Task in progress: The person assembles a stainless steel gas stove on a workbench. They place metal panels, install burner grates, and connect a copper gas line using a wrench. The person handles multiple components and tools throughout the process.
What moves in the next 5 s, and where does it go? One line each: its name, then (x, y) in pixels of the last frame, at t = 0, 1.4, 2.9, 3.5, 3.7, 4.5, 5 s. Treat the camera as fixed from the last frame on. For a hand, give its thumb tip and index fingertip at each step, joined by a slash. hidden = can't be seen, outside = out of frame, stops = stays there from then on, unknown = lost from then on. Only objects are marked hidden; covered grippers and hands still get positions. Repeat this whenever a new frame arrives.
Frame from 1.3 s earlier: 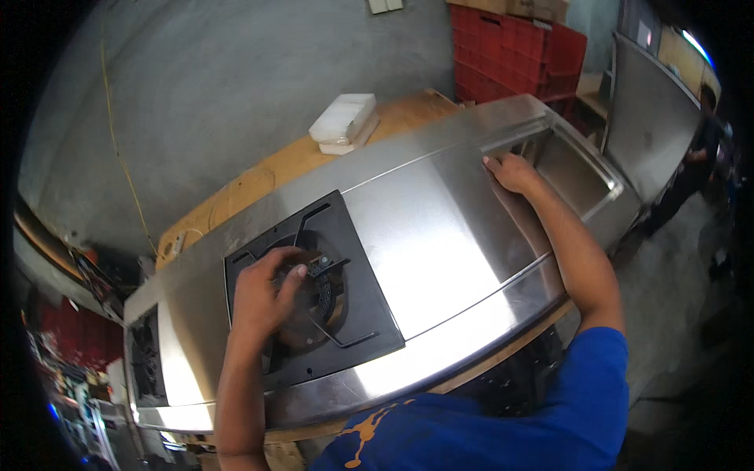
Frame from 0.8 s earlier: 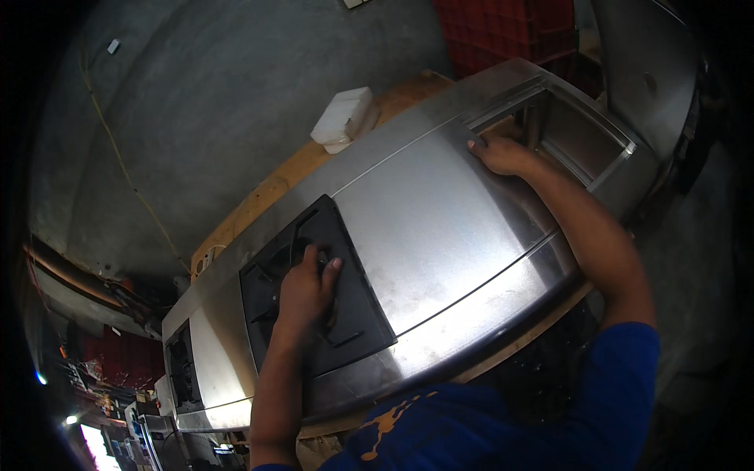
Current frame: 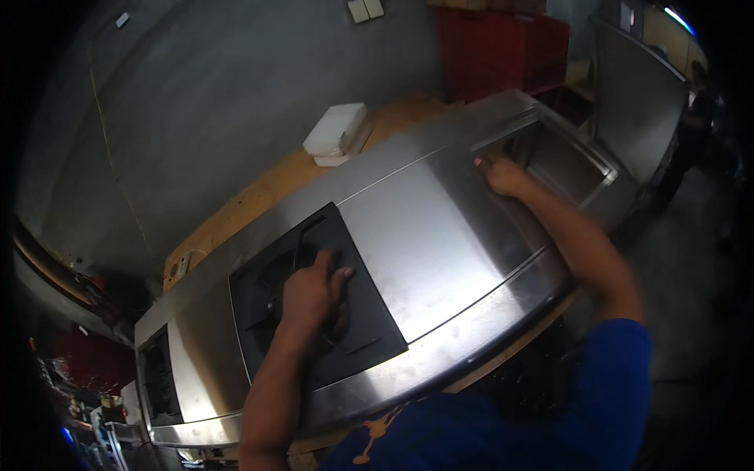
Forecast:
black square gas burner with grate: (313, 299) (288, 287) (271, 293) (311, 298) (312, 299) (305, 303) (302, 304)
flat stainless steel panel: (436, 241) (442, 223) (446, 211) (434, 233) (434, 235) (452, 230) (450, 229)
left hand: (345, 270)/(335, 257) (279, 243)/(274, 230) (267, 233)/(263, 222) (352, 268)/(343, 257) (348, 272)/(342, 260) (332, 289)/(331, 279) (330, 290)/(334, 280)
right hand: (476, 161)/(483, 162) (392, 294)/(380, 268) (369, 284)/(371, 272) (472, 172)/(483, 150) (468, 176)/(478, 151) (487, 132)/(485, 150) (476, 146)/(483, 158)

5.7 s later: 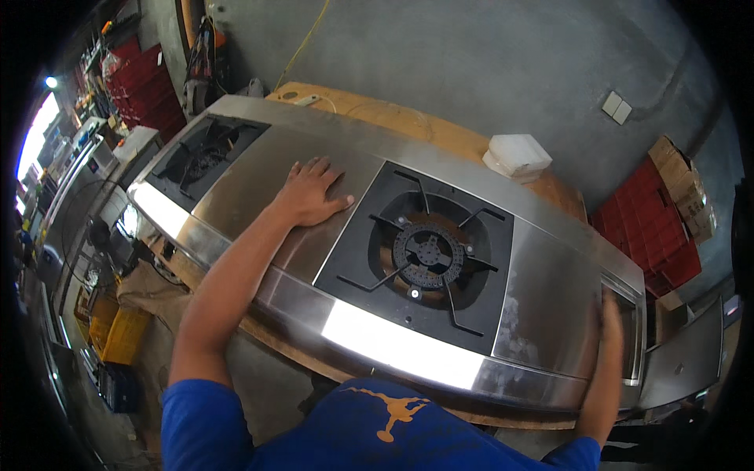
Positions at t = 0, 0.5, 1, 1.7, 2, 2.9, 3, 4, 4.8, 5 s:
flat stainless steel panel: (289, 206) (287, 201) (285, 184) stops
left hand: (344, 201)/(333, 168) (350, 198)/(341, 165) (330, 165)/(322, 148) (373, 231)/(372, 201) (369, 225)/(367, 202) (345, 165)/(344, 153) (342, 160)/(340, 148) unknown
right hand: (620, 286)/(603, 301) (592, 293)/(605, 289) (481, 460)/(494, 460) outside outside (382, 470)/(382, 470) (380, 468)/(381, 469) outside outside outside

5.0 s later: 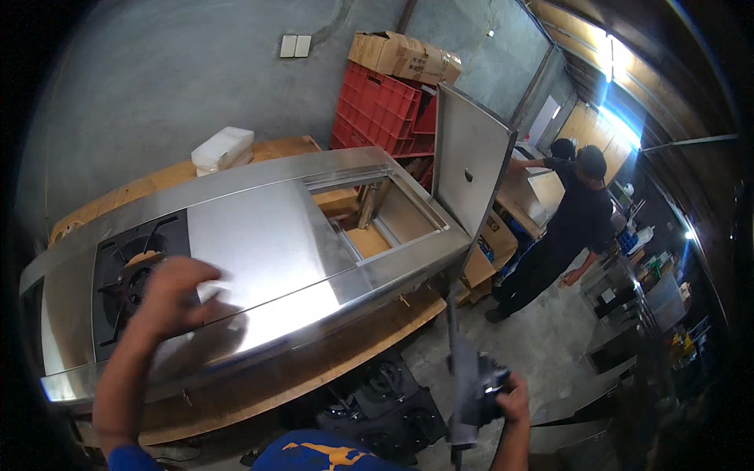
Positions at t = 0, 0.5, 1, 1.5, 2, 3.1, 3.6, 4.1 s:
black square gas burner with grate: (469, 386) (508, 270) (354, 207) (367, 192) (376, 208) (372, 210) (378, 206) (378, 210)
left hand: (210, 299)/(211, 283) (368, 280)/(381, 216) (307, 161)/(321, 151) (339, 157)/(356, 147) (347, 181)/(363, 169) (348, 191)/(363, 178) (349, 186)/(361, 174) (347, 191)/(358, 184)
right hand: (489, 395)/(488, 377) (461, 268)/(452, 242) (376, 218)/(371, 206) (424, 237)/(440, 229) (388, 231)/(403, 221) (373, 231)/(384, 224) (374, 232)/(379, 224) (375, 235)/(375, 229)

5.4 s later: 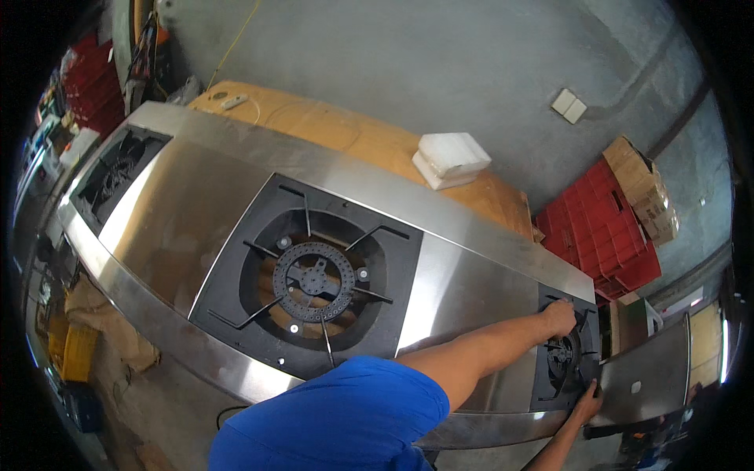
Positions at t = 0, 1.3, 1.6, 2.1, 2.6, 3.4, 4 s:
black square gas burner with grate: (118, 177) (118, 177) (118, 177) (118, 177) (118, 177) (118, 177) (138, 183)
left hand: (559, 331)/(560, 326) (594, 321)/(588, 304) (592, 318)/(586, 299) (592, 318)/(589, 299) (526, 276)/(541, 244) (65, 188)/(64, 183) (120, 163)/(127, 139)
right hand: (595, 378)/(597, 386) (597, 389)/(597, 388) (595, 397)/(595, 390) (590, 405)/(598, 394) (592, 387)/(598, 386) (304, 275)/(315, 255) (143, 196)/(150, 177)

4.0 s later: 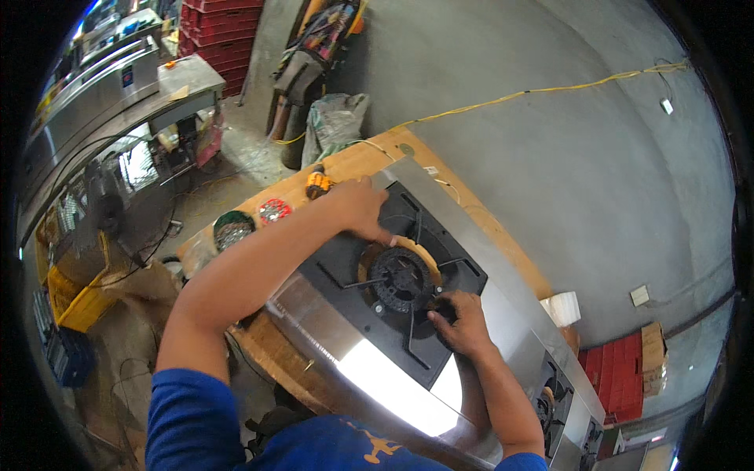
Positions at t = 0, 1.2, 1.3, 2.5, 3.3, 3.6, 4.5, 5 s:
left hand: (387, 244)/(381, 197) (378, 254)/(373, 240) (379, 253)/(374, 239) (357, 238)/(346, 173) (352, 237)/(346, 173) (345, 232)/(343, 170) (328, 220)/(344, 170) (341, 231)/(347, 174)
right hand: (431, 318)/(439, 297) (448, 300)/(451, 298) (445, 300)/(449, 299) (426, 298)/(426, 297) (428, 294)/(429, 289) (532, 351)/(541, 342) (538, 394)/(538, 402) (536, 392)/(539, 403)

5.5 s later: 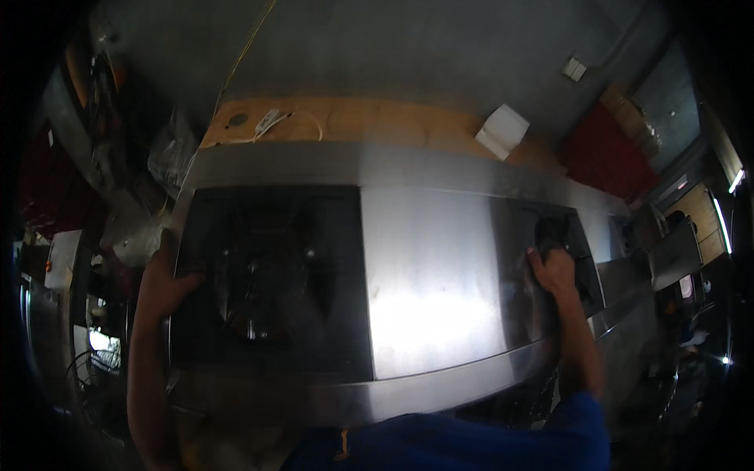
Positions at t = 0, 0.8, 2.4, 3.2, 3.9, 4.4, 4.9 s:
black square gas burner with grate: (627, 235) (627, 235) (628, 253) (625, 246) (633, 258) stops
flat stainless steel panel: (602, 247) (602, 247) (573, 256) (579, 241) (607, 252) stops
left hand: (195, 282)/(163, 234) (158, 249)/(132, 228) (129, 285)/(112, 287) (250, 334)/(232, 329) (267, 420)/(254, 417) (340, 468)/(336, 468) outside
right hand: (529, 249)/(542, 237) (621, 258)/(624, 263) (614, 238)/(616, 248) (601, 229)/(609, 227) (580, 253)/(581, 233) (496, 324)/(500, 292) (504, 315)/(506, 295)

